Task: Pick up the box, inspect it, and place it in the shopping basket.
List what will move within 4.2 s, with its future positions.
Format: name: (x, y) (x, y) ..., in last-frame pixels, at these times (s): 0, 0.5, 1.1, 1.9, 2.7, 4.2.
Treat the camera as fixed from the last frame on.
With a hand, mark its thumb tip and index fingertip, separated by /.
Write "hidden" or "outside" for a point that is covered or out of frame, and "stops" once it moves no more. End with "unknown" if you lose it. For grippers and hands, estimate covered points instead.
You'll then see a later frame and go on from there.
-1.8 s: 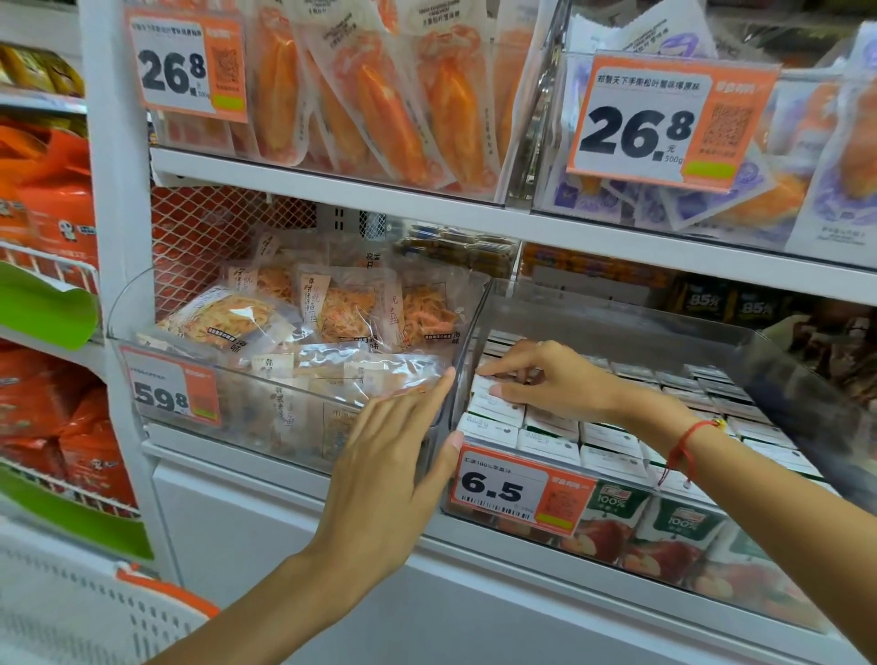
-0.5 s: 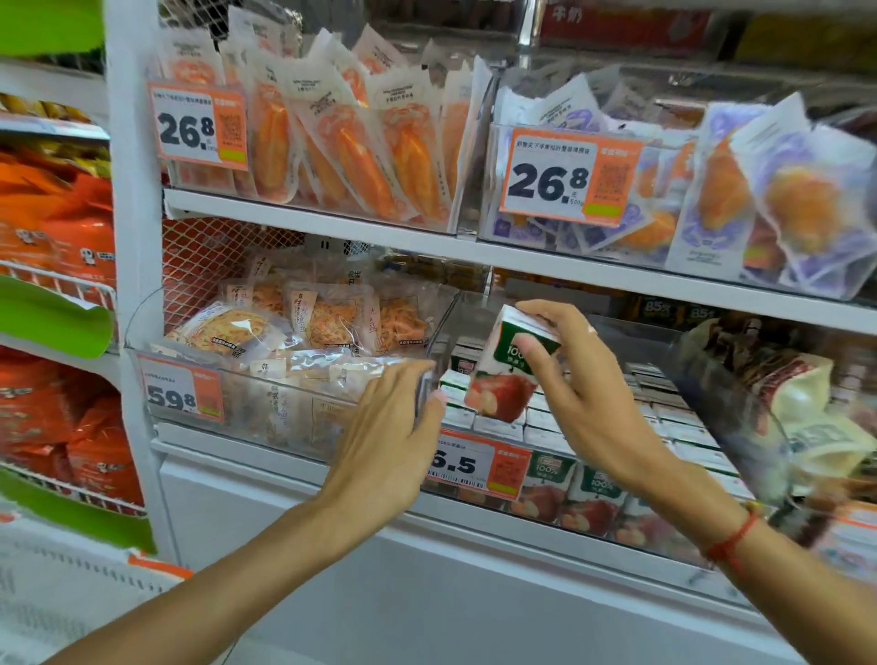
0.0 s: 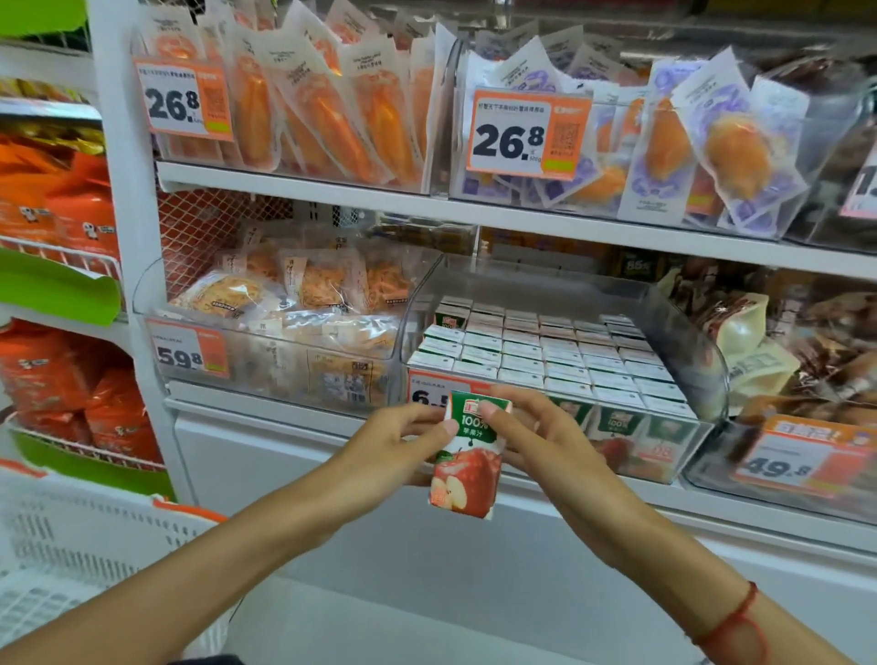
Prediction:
green and white apple juice carton: (469, 454) (448, 457) (434, 443) (443, 432) (452, 428) (452, 423)
left hand: (455, 419)/(466, 412) (435, 438)/(430, 421) (419, 430)/(427, 416) (437, 419)/(442, 392) (439, 429)/(451, 406) (441, 414)/(441, 384)
right hand: (481, 404)/(477, 389) (467, 428)/(457, 416) (435, 475)/(446, 434) (446, 473)/(440, 419) (471, 441)/(469, 410) (472, 457)/(460, 378)

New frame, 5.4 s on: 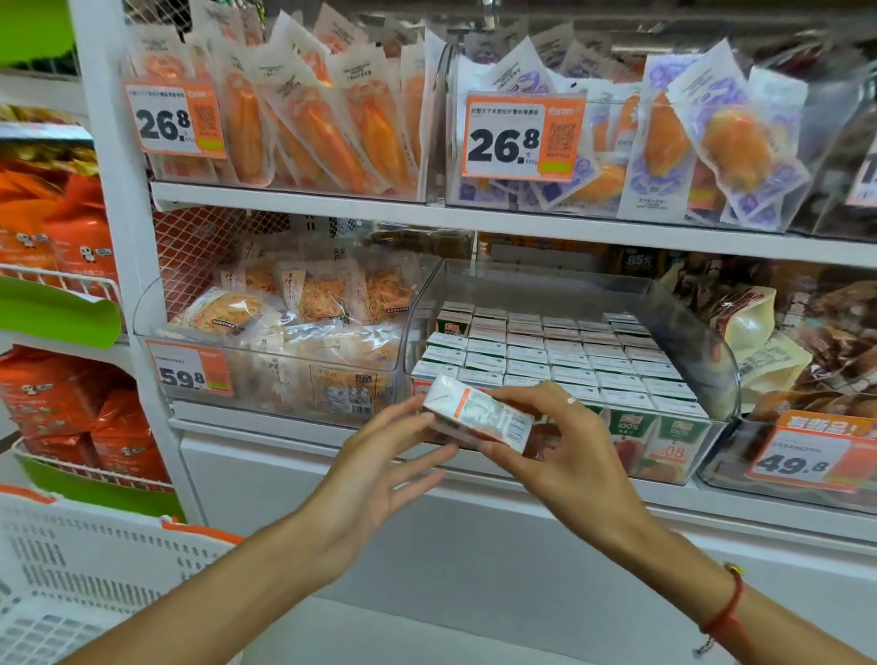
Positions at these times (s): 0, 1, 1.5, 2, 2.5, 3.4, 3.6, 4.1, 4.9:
green and white apple juice carton: (477, 415) (465, 307) (461, 318) (457, 320) (459, 328) (450, 328) stops
left hand: (439, 420)/(436, 395) (474, 317)/(484, 269) (453, 307)/(487, 276) (457, 311)/(477, 286) (456, 317)/(468, 306) (417, 344)/(407, 297) (416, 345)/(405, 309) (403, 363)/(399, 338) (407, 358)/(395, 321)
right hand: (479, 444)/(482, 393) (534, 377)/(533, 357) (543, 370)/(528, 361) (542, 369)/(527, 358) (533, 368)/(526, 359) (448, 324)/(442, 324) (452, 318)/(445, 315) (447, 320)/(450, 313) (478, 296)/(478, 277)

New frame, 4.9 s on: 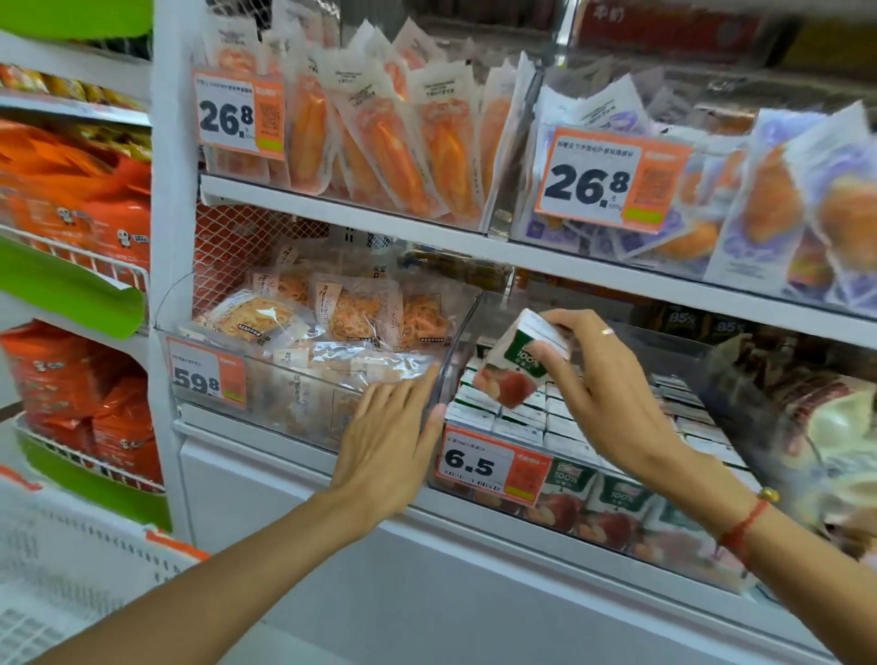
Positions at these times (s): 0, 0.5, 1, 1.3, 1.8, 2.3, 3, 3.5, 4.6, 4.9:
green and white apple juice carton: (519, 359) (531, 551) (495, 533) (490, 548) (487, 536) (505, 566) (500, 538) (485, 551) (508, 534) (495, 526)
left hand: (443, 400)/(433, 355) (533, 504)/(549, 473) (492, 503)/(493, 481) (485, 524)/(485, 488) (477, 507)/(484, 490) (511, 549)/(513, 519) (496, 520)/(513, 498) (482, 544)/(483, 522) (502, 528)/(480, 447) (480, 515)/(471, 475)
right hand: (541, 347)/(537, 322) (559, 472)/(537, 452) (525, 514)/(500, 502) (515, 525)/(494, 512) (481, 582)/(493, 509) (527, 525)/(517, 519) (495, 590)/(497, 490) (490, 551)/(497, 501) (531, 547)/(528, 451) (532, 565)/(508, 499)

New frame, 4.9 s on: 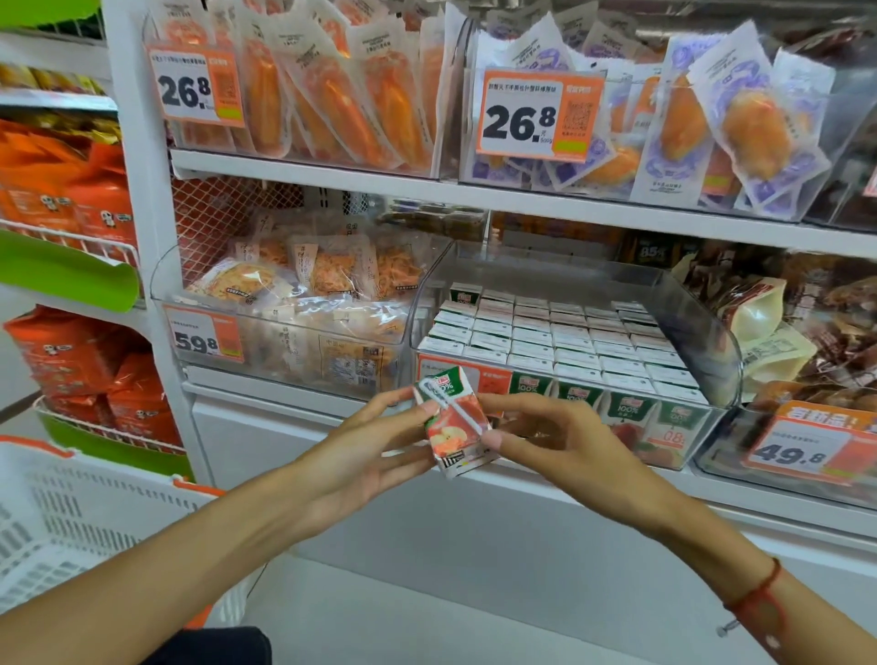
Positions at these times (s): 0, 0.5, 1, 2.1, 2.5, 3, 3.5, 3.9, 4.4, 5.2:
green and white apple juice carton: (456, 421) (465, 438) (459, 384) (480, 390) (493, 270) (458, 272) (462, 294) stops
green and white apple juice carton: (465, 293) (465, 293) (465, 293) (465, 293) (465, 293) (465, 293) (465, 293) (465, 293) (462, 287) (480, 334)
left hand: (441, 410)/(439, 389) (451, 421)/(454, 445) (461, 401)/(430, 340) (479, 373)/(466, 313) (430, 332)/(418, 289) (422, 338)/(414, 300) (422, 336)/(414, 297) (422, 337)/(416, 298) (424, 337)/(419, 299) (434, 305)/(441, 303)
right hand: (481, 439)/(466, 398) (488, 405)/(473, 426) (471, 411)/(469, 386) (470, 411)/(474, 367) (492, 289)/(503, 251) (455, 285)/(464, 249) (464, 299)/(461, 284) (469, 292)/(462, 281) (458, 291)/(460, 286) (505, 285)/(492, 274)

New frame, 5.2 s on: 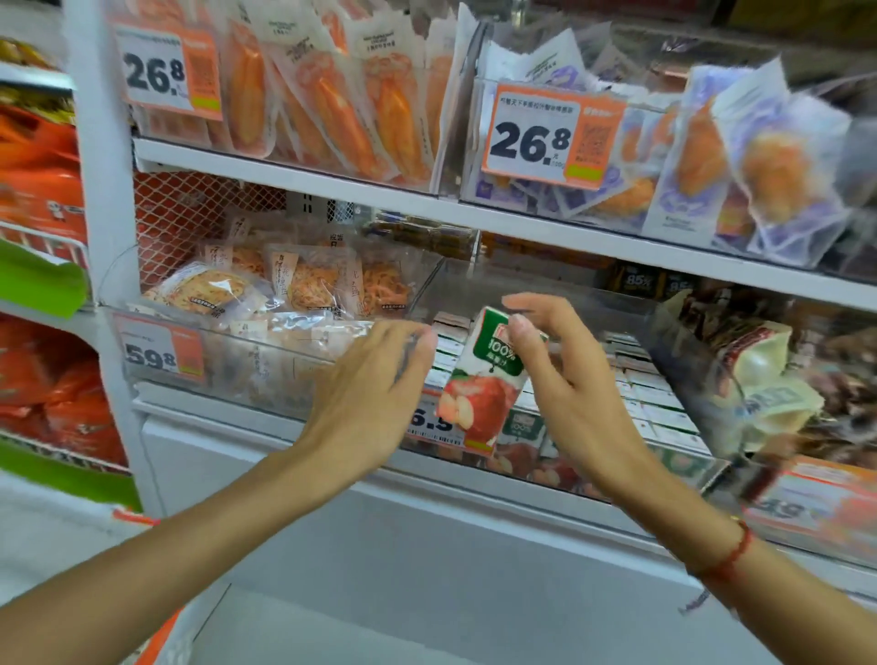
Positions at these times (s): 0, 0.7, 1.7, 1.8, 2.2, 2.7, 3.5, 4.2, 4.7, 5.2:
green and white apple juice carton: (485, 380) (466, 469) (437, 473) (432, 474) (449, 454) (442, 446) (476, 433) (448, 444) (448, 447) (462, 459)
left hand: (428, 335)/(434, 330) (454, 432)/(470, 432) (435, 432)/(445, 438) (446, 438)/(447, 439) (448, 431)/(455, 412) (436, 430)/(438, 413) (459, 464)/(470, 403) (436, 433)/(429, 387) (436, 421)/(450, 408) (467, 436)/(458, 456)
right hand: (513, 321)/(497, 306) (489, 406)/(454, 423) (441, 514)/(450, 439) (431, 518)/(445, 439) (441, 505)/(433, 455) (428, 495)/(466, 449) (492, 454)/(484, 395) (479, 459)/(470, 397) (483, 465)/(467, 420) (490, 421)/(476, 438)

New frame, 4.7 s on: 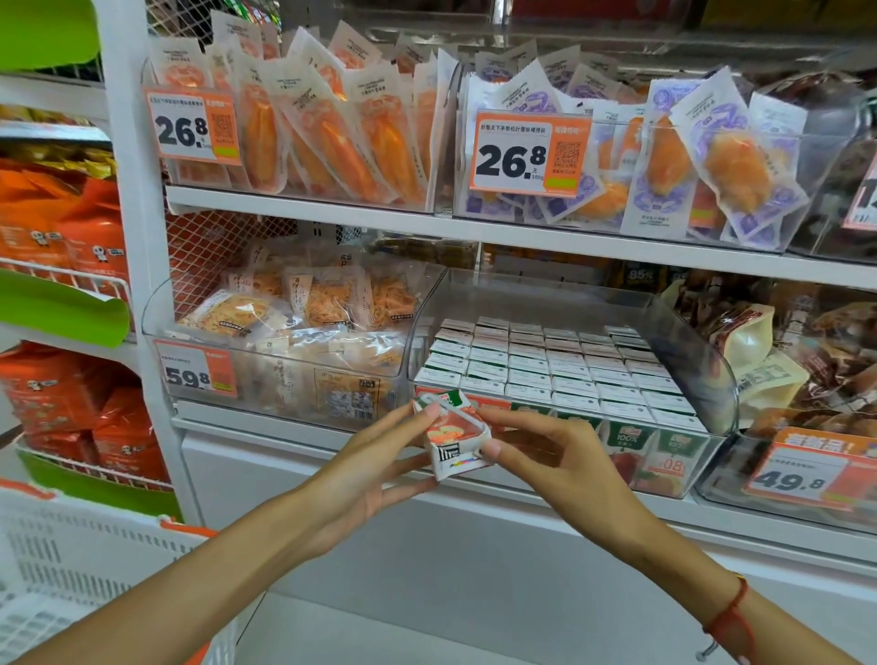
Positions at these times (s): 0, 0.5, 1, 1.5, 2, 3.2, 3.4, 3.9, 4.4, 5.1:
green and white apple juice carton: (454, 433) (467, 443) (472, 426) (459, 422) (492, 400) (459, 308) stops
left hand: (443, 413)/(456, 403) (470, 423)/(467, 446) (485, 497)/(449, 381) (454, 413)/(466, 427) (481, 405)/(473, 368) (414, 358)/(411, 319) (415, 357)/(411, 318) (418, 351)/(412, 307) (425, 405)/(418, 349) (422, 410)/(418, 356)
right hand: (485, 447)/(470, 410) (490, 411)/(480, 427) (482, 432)/(467, 433) (466, 462)/(456, 413) (482, 422)/(483, 374) (460, 316)/(459, 296) (460, 318)/(460, 308) (474, 331)/(461, 322) (481, 393)/(483, 384) (472, 393)/(482, 389)

